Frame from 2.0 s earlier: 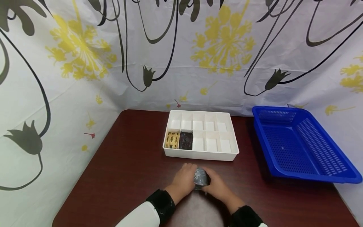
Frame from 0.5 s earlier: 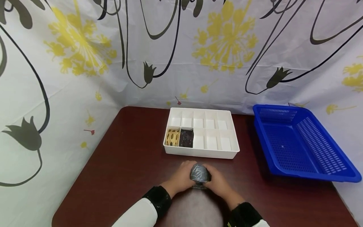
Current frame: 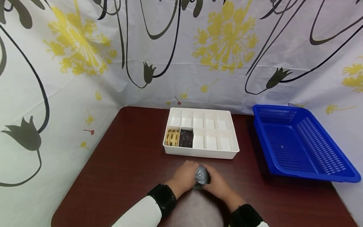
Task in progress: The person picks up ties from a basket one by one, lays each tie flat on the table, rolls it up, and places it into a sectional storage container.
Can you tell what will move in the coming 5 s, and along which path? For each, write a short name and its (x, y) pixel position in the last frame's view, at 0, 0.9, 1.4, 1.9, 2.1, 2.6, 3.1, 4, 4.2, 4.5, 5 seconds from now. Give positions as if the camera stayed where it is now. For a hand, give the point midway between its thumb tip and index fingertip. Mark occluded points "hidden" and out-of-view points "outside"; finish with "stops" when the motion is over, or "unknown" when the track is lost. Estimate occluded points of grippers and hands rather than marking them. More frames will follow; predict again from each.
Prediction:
gray patterned tie: (201, 176) (200, 175) (202, 176) (198, 179) (199, 181) (199, 186) (200, 168) (200, 133) (202, 133) (204, 136) (204, 136)
left hand: (197, 176) (197, 175) (199, 176) (199, 170) (201, 174) (206, 176) (204, 163) (202, 130) stops
right hand: (203, 176) (205, 176) (205, 175) (206, 177) (203, 178) (198, 177) (214, 160) (240, 141) stops

